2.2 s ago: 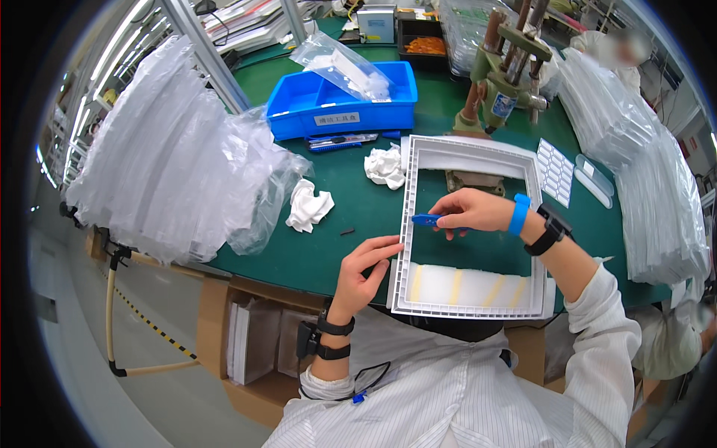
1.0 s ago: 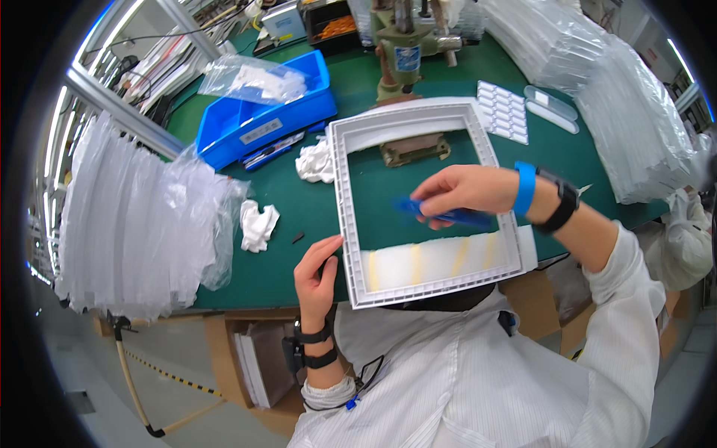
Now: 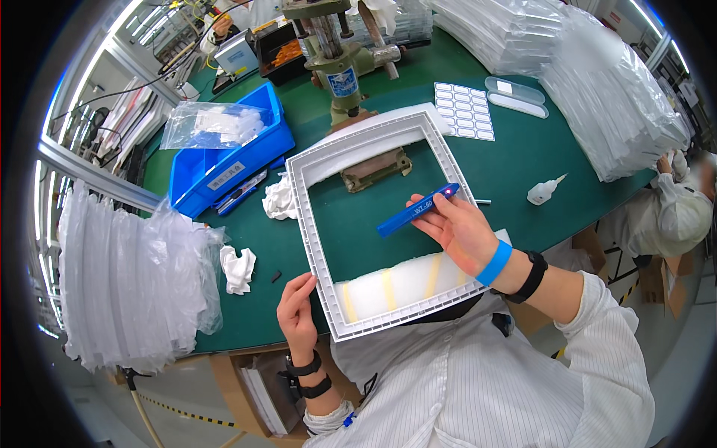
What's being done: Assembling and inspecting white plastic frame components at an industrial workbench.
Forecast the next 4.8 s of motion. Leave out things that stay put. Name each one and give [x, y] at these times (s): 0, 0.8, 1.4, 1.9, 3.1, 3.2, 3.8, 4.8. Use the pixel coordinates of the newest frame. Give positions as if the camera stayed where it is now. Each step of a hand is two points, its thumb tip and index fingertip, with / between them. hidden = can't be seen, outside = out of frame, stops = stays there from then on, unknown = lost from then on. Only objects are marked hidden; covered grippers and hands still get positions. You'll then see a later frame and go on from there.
blue pen-shaped tool: [418, 209] [375, 225] [384, 218] stops
small black pin: [276, 277] [278, 273] [334, 132] [352, 129] [353, 128] [354, 127] [353, 131] [350, 134]
cloth-wrapped press lever: [371, 25] [371, 25] [408, 11] [376, 12] [413, 74] [416, 76] [402, 102] [358, 11]
left hand: [304, 296]/[312, 278] [278, 278]/[276, 268] [317, 158]/[312, 147] [356, 135]/[351, 130] [359, 130]/[353, 125] [359, 132]/[352, 127] [356, 140]/[348, 134] [351, 138]/[346, 134]
right hand: [441, 191]/[427, 194] [382, 230]/[372, 218] outside outside [444, 109]/[438, 108] [445, 118]/[439, 118] [414, 180]/[420, 182] [366, 5]/outside

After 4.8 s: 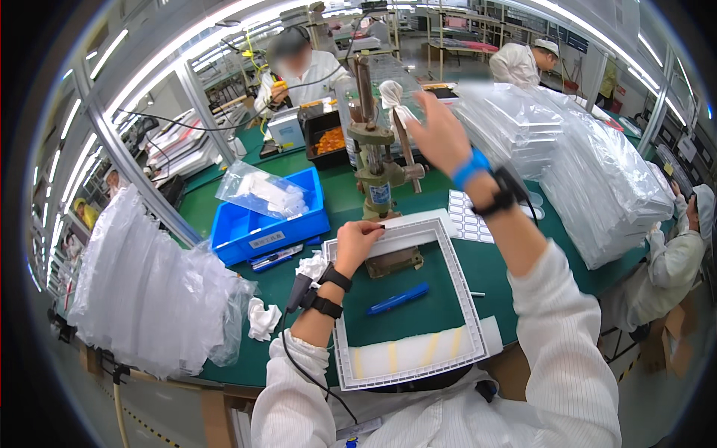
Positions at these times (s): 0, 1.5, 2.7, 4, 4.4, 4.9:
small black pin: [381, 227] [320, 292] [385, 229] [386, 224] stops
cloth-wrapped press lever: [401, 132] [401, 132] [408, 132] [432, 194] [432, 205] [426, 200]
left hand: [381, 230]/[376, 226] [323, 296]/[318, 291] [388, 232]/[385, 231] [387, 228]/[382, 223] stops
right hand: [410, 125]/[418, 104] [410, 231]/[402, 225] [381, 83]/[389, 81] [449, 260]/[451, 260] [435, 283]/[441, 275] [433, 277]/[439, 272]

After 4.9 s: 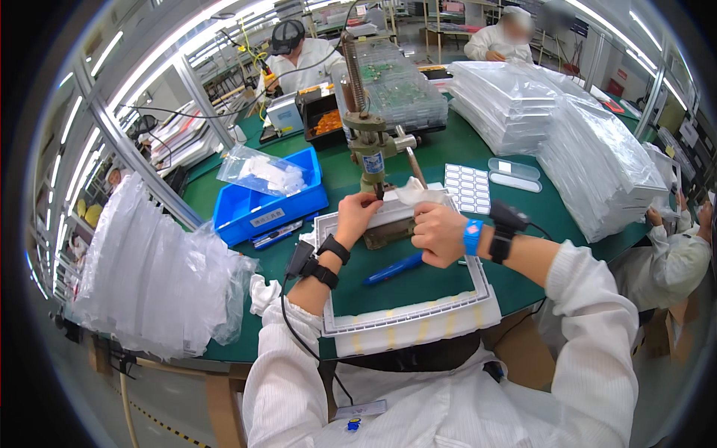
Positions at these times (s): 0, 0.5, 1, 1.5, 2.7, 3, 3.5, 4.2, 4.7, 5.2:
white rectangular plastic frame: [400, 263] [397, 262] [398, 265] [397, 287] [397, 278] [397, 278] [402, 273] stops
small black pin: [379, 198] [380, 201] [342, 208] [299, 287] [380, 201] stops
cloth-wrapped press lever: [417, 174] [396, 113] [391, 112] [391, 112] [395, 117] [396, 114] [405, 113] [420, 159] [422, 179] [420, 177]
left hand: [382, 204]/[376, 199] [383, 203]/[380, 200] [344, 213]/[340, 208] [301, 289]/[304, 291] [380, 205]/[376, 201] stops
right hand: [425, 248]/[431, 243] [379, 50]/[374, 60] [472, 259]/[486, 256] [455, 215]/[453, 208] [361, 62]/[365, 66] [370, 53]/[368, 59] [412, 79]/[406, 81] [445, 173]/[442, 176] [437, 250]/[441, 244] [428, 254]/[434, 246]

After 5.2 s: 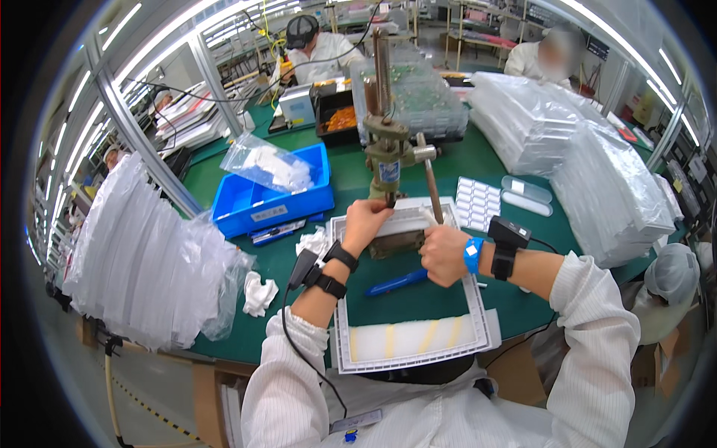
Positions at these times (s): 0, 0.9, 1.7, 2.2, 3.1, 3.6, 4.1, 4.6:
small black pin: [390, 205] [386, 201] [323, 290] [386, 206] [391, 208] stops
cloth-wrapped press lever: [432, 188] [416, 119] [416, 119] [416, 119] [427, 112] [441, 158] [438, 192] [439, 194]
left hand: [391, 211]/[385, 206] [383, 206]/[378, 203] [326, 295]/[326, 294] [386, 211]/[383, 205] stops
right hand: [433, 270]/[440, 262] [466, 220]/[476, 221] [425, 214]/[418, 209] [443, 99]/[444, 108] [422, 52]/[409, 57] [464, 136]/[449, 147] [443, 259]/[451, 260] [433, 266]/[438, 266]

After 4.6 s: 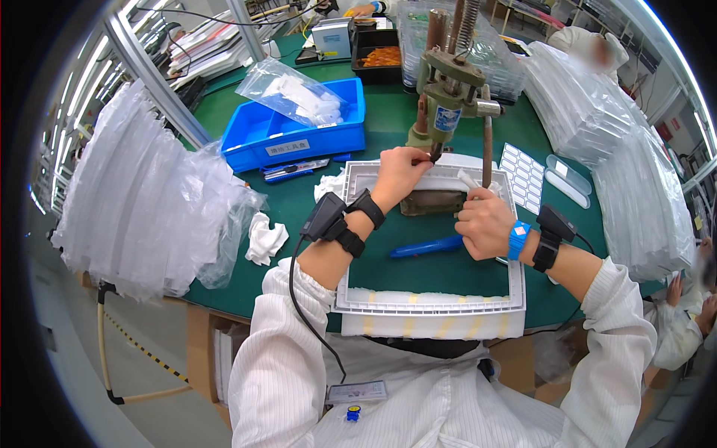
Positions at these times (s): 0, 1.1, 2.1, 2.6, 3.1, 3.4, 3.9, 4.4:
white rectangular plastic frame: [430, 237] [420, 239] [434, 256] stops
small black pin: [431, 159] [411, 160] [347, 256] [426, 157] [418, 161] [432, 160] stops
cloth-wrapped press lever: [487, 155] [481, 70] [481, 70] [481, 70] [471, 70] [486, 72] [512, 136] [487, 150]
left hand: [430, 163]/[427, 157] [415, 163]/[410, 157] [347, 262]/[350, 261] [426, 160]/[422, 154] [417, 166]/[413, 160] [431, 165]/[425, 158] stops
right hand: [467, 232]/[473, 232] [498, 97]/[506, 78] [466, 169]/[455, 160] [534, 67]/[527, 64] outside outside/[460, 2] [538, 182]/[523, 182] [479, 232]/[483, 236]

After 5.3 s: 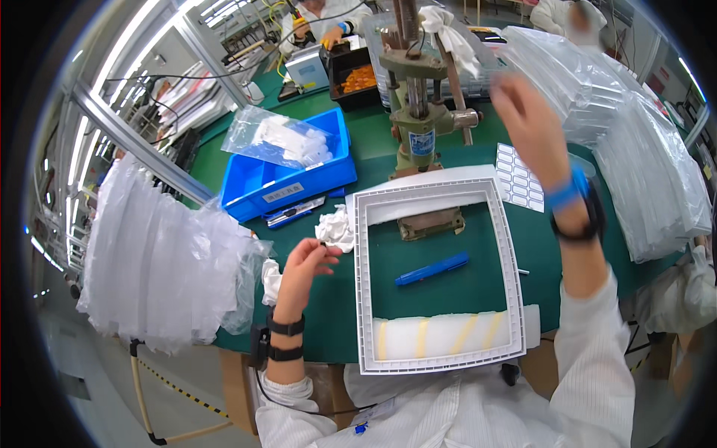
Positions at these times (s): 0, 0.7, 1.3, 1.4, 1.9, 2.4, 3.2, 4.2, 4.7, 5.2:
white rectangular plastic frame: [436, 274] [440, 318] [438, 273] [434, 266] [434, 263] [432, 261] [437, 259] [434, 254] [425, 271] [438, 288]
small black pin: [324, 244] [334, 257] [344, 269] [348, 263] [321, 288] [321, 288] [321, 288] [321, 288] [321, 288] hidden
small glue bottle: [581, 272] [581, 272] [581, 272] [581, 272] [581, 272] [574, 286] [503, 372] [504, 365] [570, 337] [559, 331]
left hand: [326, 244]/[328, 243] [339, 369]/[341, 366] [346, 274]/[352, 271] [346, 266]/[351, 263] [309, 292]/[302, 277] [433, 356]/[435, 344] [435, 355]/[437, 344] [431, 354]/[437, 340] [386, 367]/[391, 359] [337, 305]/[345, 299]
right hand: [497, 94]/[499, 81] [542, 312]/[556, 274] [504, 229]/[503, 204] [498, 222]/[498, 199] [597, 292]/[614, 276] [566, 293]/[573, 280] [505, 373]/[503, 354] [507, 369]/[502, 349] [569, 342]/[570, 317] [560, 334]/[560, 310]

